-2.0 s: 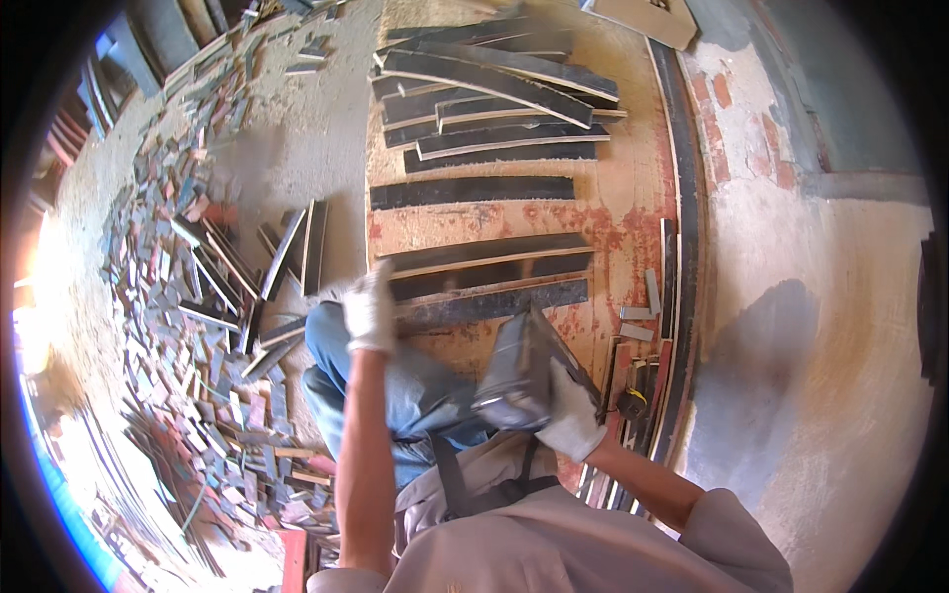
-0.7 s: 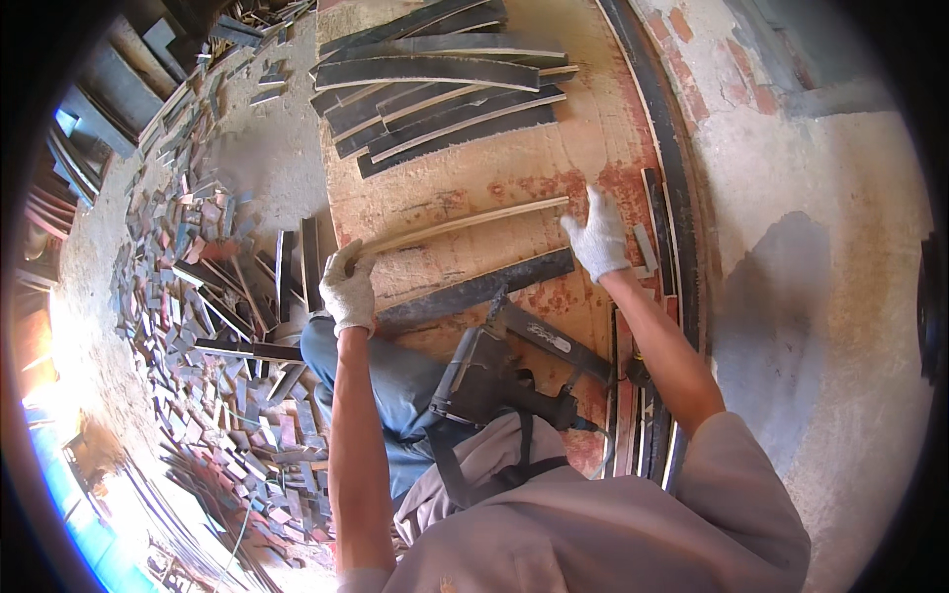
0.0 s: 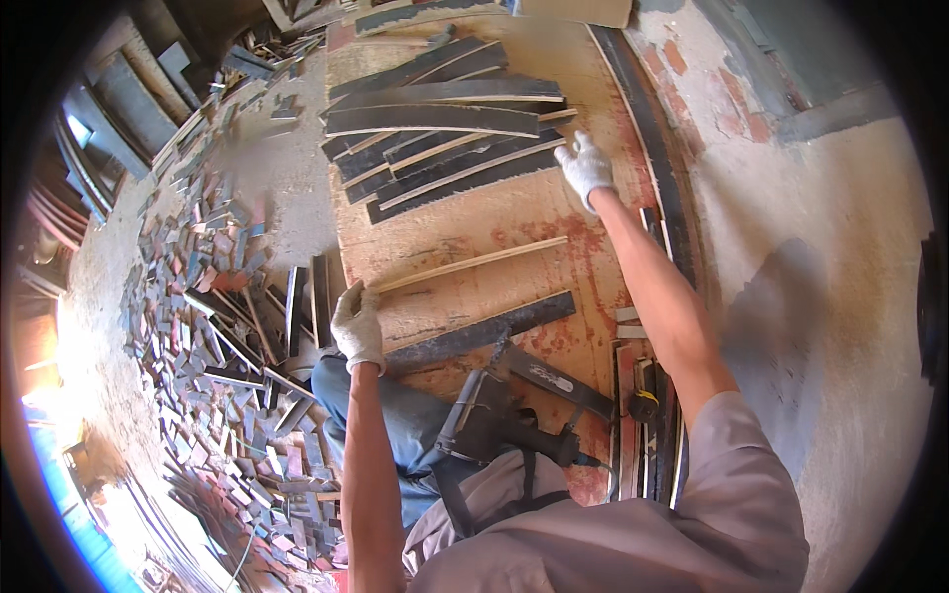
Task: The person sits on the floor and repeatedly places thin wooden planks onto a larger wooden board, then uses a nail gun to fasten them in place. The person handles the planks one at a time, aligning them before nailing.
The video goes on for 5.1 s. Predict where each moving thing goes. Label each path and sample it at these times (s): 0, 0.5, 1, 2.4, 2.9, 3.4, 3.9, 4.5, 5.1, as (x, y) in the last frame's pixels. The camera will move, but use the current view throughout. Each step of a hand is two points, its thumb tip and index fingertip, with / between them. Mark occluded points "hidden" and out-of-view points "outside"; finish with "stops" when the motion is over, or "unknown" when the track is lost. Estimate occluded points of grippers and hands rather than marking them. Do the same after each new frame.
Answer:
thin black wooden plank: (472, 262) (457, 267) (459, 265) (463, 265) (461, 265) (477, 298) stops
thin black wooden plank: (472, 163) (459, 188) (451, 248) (451, 249) (453, 251) (469, 280) (466, 247) (468, 256) (461, 302)
thin black wooden plank: (466, 181) (466, 181) (466, 181) (444, 202) (443, 236) (461, 227) (458, 234) (454, 243) (461, 280)
left hand: (370, 290)/(361, 282) (364, 295)/(354, 288) (370, 292)/(343, 277) (368, 294)/(348, 279) (363, 288)/(342, 276) (366, 267)/(356, 274) (362, 278)/(357, 273) (378, 283)/(368, 281) (366, 318)/(356, 314)
right hand: (556, 146)/(575, 133) (545, 188)/(547, 176) (547, 229)/(543, 221) (542, 195)/(537, 186) (538, 208)/(556, 205) (565, 258)/(566, 253) (569, 203)/(563, 200) (558, 208)/(558, 217) (560, 270)/(561, 266)

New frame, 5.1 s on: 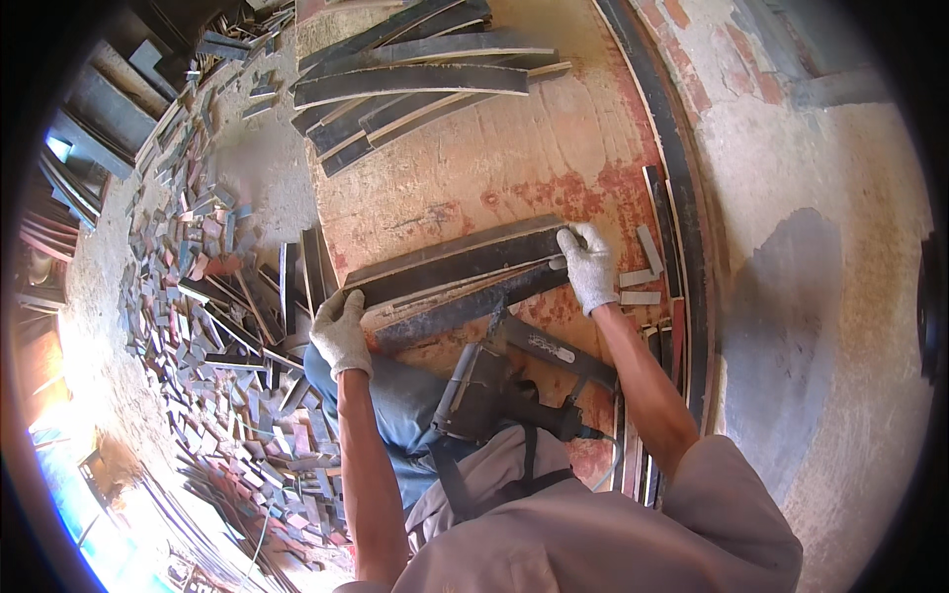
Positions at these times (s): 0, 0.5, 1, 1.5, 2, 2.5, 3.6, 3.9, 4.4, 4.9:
grey pneumatic nail gun: (480, 391) (480, 391) (480, 391) (480, 391) (480, 391) (480, 391) (480, 391) (480, 391) (487, 386) (655, 260)
left hand: (356, 292)/(346, 288) (351, 289)/(339, 281) (351, 295)/(340, 290) (351, 296)/(341, 292) (349, 297)/(340, 294) (349, 293)/(341, 292) (370, 274)/(350, 264) (459, 242)/(453, 243) (459, 236)/(455, 233) (456, 240)/(449, 243)
right hand: (561, 232)/(561, 227) (557, 221)/(560, 212) (559, 223)/(562, 222) (560, 217)/(561, 212) (558, 217)/(560, 217) (560, 224)/(562, 222) (559, 220)/(564, 219) (562, 221)/(568, 215) (504, 418)/(523, 357) (635, 313)/(631, 339)

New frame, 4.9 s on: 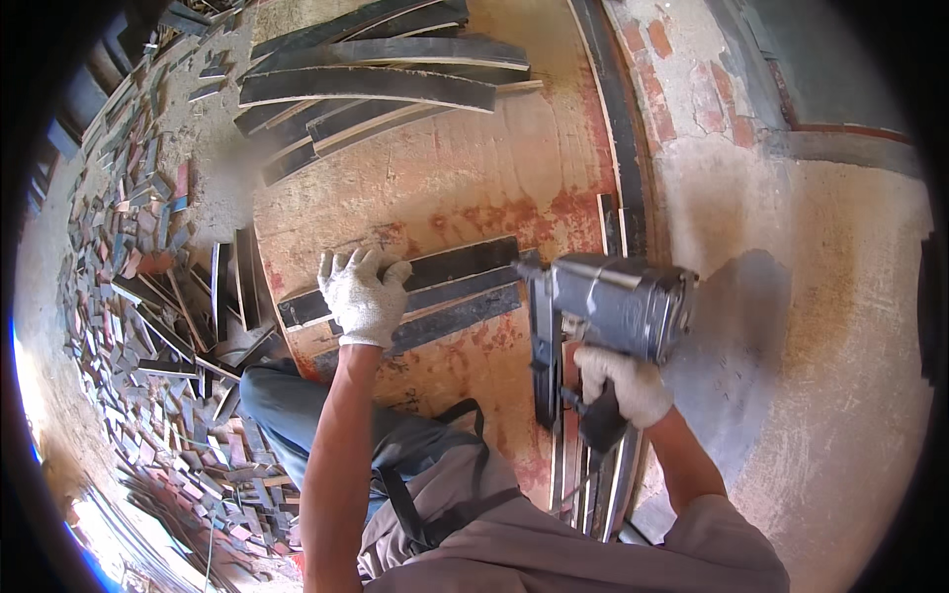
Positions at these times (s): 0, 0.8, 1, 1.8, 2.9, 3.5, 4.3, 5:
grey pneumatic nail gun: (611, 307) (584, 265) (585, 269) (526, 279) (525, 310) (522, 314) (476, 334) (414, 429)
thin black wooden plank: (406, 277) (402, 277) (401, 278) (390, 282) (447, 286) (441, 285) (444, 277) (180, 305)
thin black wooden plank: hidden hidden hidden hidden (443, 263) (437, 265) (440, 258) (169, 301)
left hand: (399, 264)/(392, 267) (402, 268)/(392, 271) (399, 266)/(391, 266) (405, 267)/(395, 268) (351, 290)/(365, 287) (353, 287)/(368, 286) (361, 286)/(379, 284) (162, 397)/(158, 384)
right hand: (583, 351)/(578, 376) (569, 317)/(557, 305) (568, 322)/(553, 311) (514, 328)/(505, 325) (510, 358)/(512, 369) (502, 360)/(500, 374) (457, 387)/(460, 379) (447, 432)/(452, 398)

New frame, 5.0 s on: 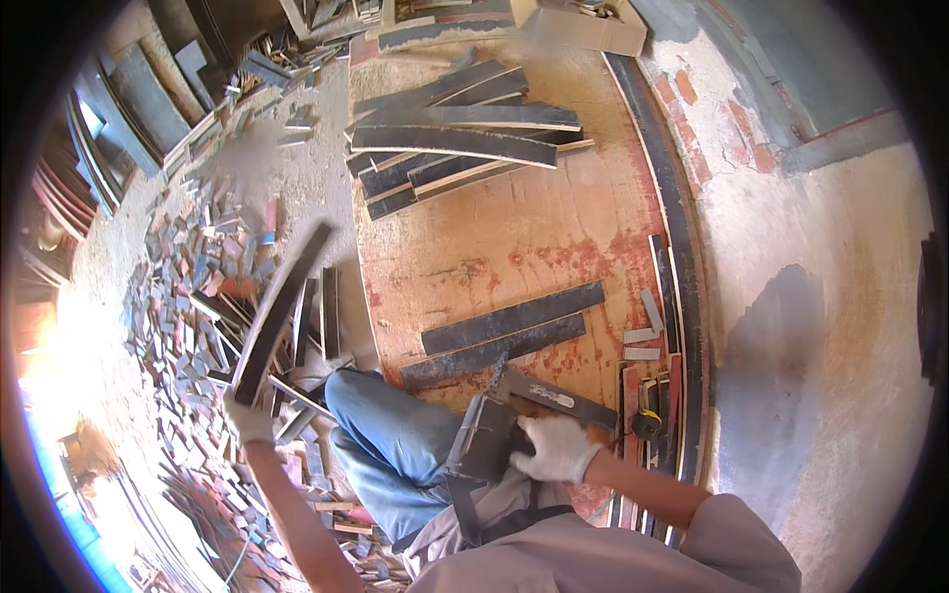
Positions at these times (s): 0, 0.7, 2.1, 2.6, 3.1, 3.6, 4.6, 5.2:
thin black wooden plank: (454, 142) (469, 213) (488, 308) (488, 308) (490, 305) (492, 284) (484, 318) (485, 319)
thin black wooden plank: hidden hidden (493, 208) (491, 276) (485, 276) (484, 284) (479, 300) (482, 301)
left hand: (244, 385)/(242, 375) (344, 340)/(317, 330) (396, 320)/(369, 298) (395, 299)/(381, 296) (393, 300)/(377, 309) (378, 302)/(378, 307) (386, 339)/(375, 336) (381, 340)/(371, 336)
right hand: (519, 443)/(526, 414) (567, 229)/(555, 214) (583, 210)/(577, 190) (575, 260)/(583, 240) (575, 289)/(578, 269) (588, 247)/(587, 239) (574, 279)/(574, 272) (574, 281)/(576, 271)

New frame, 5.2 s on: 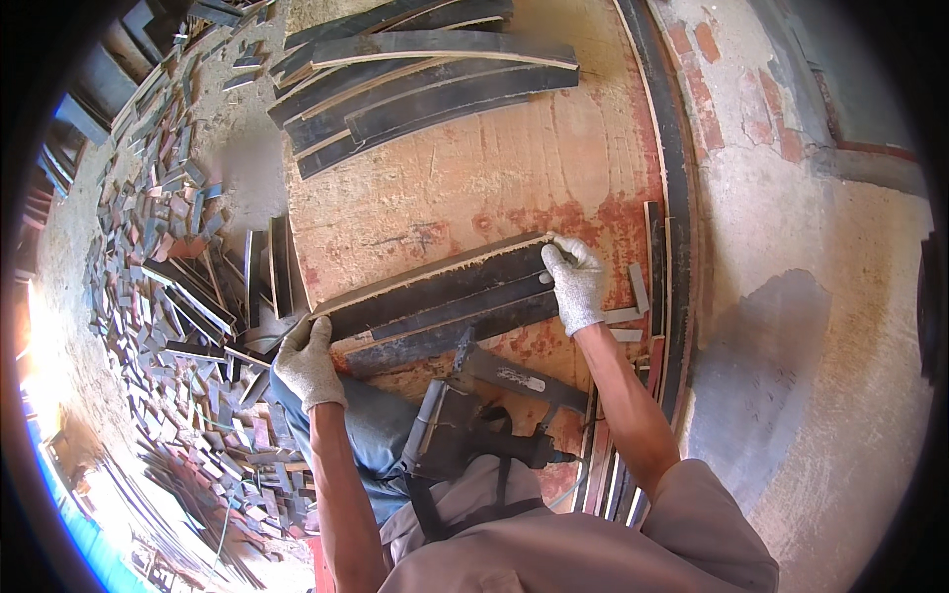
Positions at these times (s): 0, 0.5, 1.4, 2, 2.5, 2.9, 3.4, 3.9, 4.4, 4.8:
grey pneumatic nail gun: (448, 428) (448, 428) (457, 428) (633, 272) (635, 275) (603, 275) (569, 274) (581, 287) (566, 305) (555, 313)
thin black wooden plank: (437, 291) (434, 288) (439, 279) (441, 277) (443, 277) (437, 277) (436, 277) (441, 276) (481, 278) (485, 275)
thin black wooden plank: (433, 270) (429, 268) hidden hidden hidden hidden hidden (437, 257) (484, 254) (488, 249)
left hand: (319, 320)/(309, 315) (371, 294)/(347, 272) (428, 266)/(425, 270) (432, 264)/(425, 266) (435, 265)/(426, 265) (433, 265)/(428, 265) (434, 265)/(428, 268) (334, 282)/(354, 289) (401, 279)/(411, 281) (400, 279)/(411, 280)
right hand: (545, 247)/(548, 234) (543, 246)/(546, 237) (486, 448)/(513, 381) (614, 324)/(615, 337) (613, 326)/(598, 319) (588, 334)/(571, 313) (560, 339)/(546, 323) (567, 341)/(548, 319) (552, 366)/(538, 344) (539, 374)/(524, 361)

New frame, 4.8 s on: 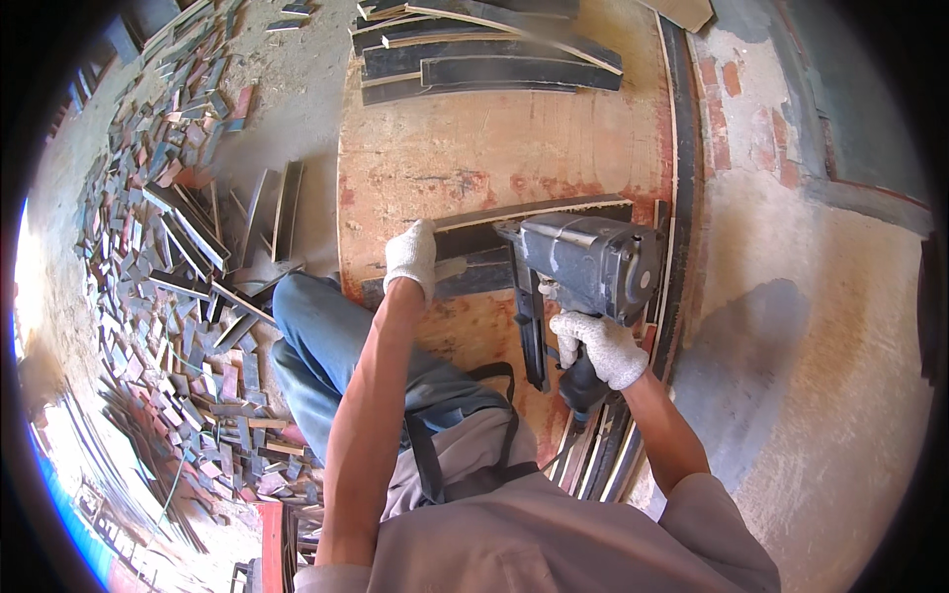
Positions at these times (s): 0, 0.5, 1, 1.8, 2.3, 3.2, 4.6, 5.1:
grey pneumatic nail gun: (581, 264) (553, 270) (512, 340) (454, 369) stops
thin black wooden plank: (486, 259) (486, 259) (486, 259) (486, 259) (486, 259) (459, 248) (466, 219) (465, 212)
thin black wooden plank: (507, 234) (510, 223) (480, 228) hidden hidden hidden hidden hidden
thin black wooden plank: (516, 209) (517, 208) (477, 209) hidden hidden hidden hidden hidden
thin dark grey wooden plank: (519, 25) (519, 25) (519, 25) (504, 25) (439, 185) (464, 194) (476, 189) hidden
left hand: (429, 221)/(436, 226) (428, 226)/(433, 228) (368, 215)/(376, 220) (239, 341)/(244, 333) (347, 229)/(318, 207) (352, 213)/(335, 205) (334, 212)/(329, 206) (335, 214)/(332, 208)
right hand: (558, 320)/(543, 309) (531, 325)/(525, 330) (510, 373)/(528, 327) (582, 62)/(587, 37) (527, 192)/(527, 182) (554, 246)/(567, 218) (589, 226)/(581, 228) (574, 202)/(577, 190)

